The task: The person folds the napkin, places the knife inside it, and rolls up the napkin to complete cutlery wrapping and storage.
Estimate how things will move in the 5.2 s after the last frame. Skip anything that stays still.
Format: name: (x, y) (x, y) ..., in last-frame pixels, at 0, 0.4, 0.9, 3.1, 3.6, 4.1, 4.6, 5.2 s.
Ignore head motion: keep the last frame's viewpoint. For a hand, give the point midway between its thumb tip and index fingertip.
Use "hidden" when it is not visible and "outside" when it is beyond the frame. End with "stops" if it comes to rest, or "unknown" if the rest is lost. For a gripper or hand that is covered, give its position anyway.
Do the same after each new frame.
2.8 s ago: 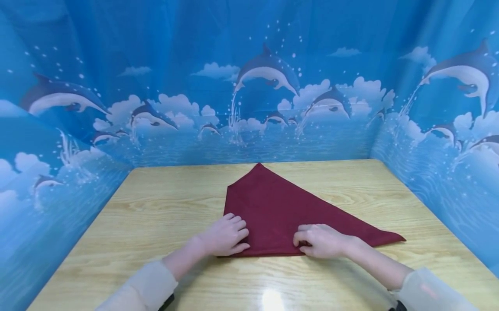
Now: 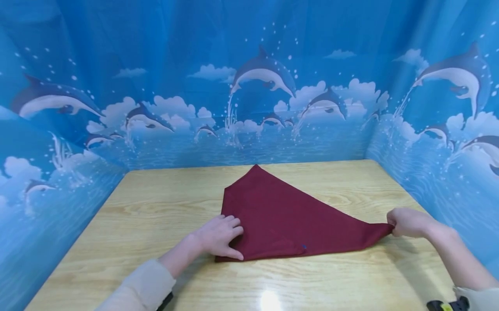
dark red cloth napkin: (278, 220) (277, 221) (275, 220) (262, 215) (261, 216) stops
left hand: (240, 248) (240, 248) (241, 248) (245, 230) (232, 228) (216, 234) (210, 245) (211, 253)
right hand: (396, 231) (375, 225) (353, 213) unknown

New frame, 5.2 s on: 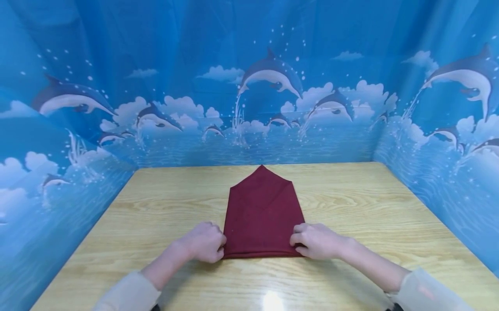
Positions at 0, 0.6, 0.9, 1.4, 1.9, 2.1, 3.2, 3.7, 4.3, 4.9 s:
left hand: (217, 249) (238, 255) (237, 257) (237, 255) (236, 250) (237, 248) (236, 237) (239, 235) (250, 241) (252, 240)
right hand: (294, 248) (295, 255) (296, 254) (296, 252) (294, 250) (294, 249) (287, 235) (287, 231) (288, 229) (284, 237)

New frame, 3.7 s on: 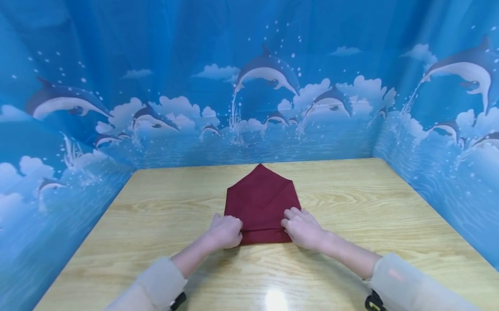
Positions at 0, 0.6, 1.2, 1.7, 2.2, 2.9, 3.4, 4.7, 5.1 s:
left hand: (237, 235) (248, 241) (250, 240) (248, 238) (248, 233) (248, 232) (251, 230) (250, 231) (251, 226)
right hand: (285, 230) (287, 228) (283, 236) (286, 234) (283, 226) (281, 225) (282, 224) (280, 225) (277, 223)

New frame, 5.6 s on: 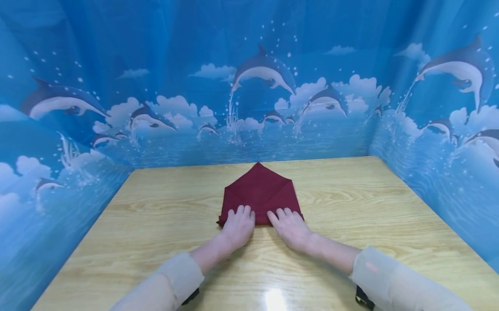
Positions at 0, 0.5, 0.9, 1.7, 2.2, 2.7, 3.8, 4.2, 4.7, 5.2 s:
right hand: (274, 219) (274, 217) (275, 217) (273, 214) (270, 213) (269, 211) (270, 212) (270, 210) (269, 209) (266, 207)

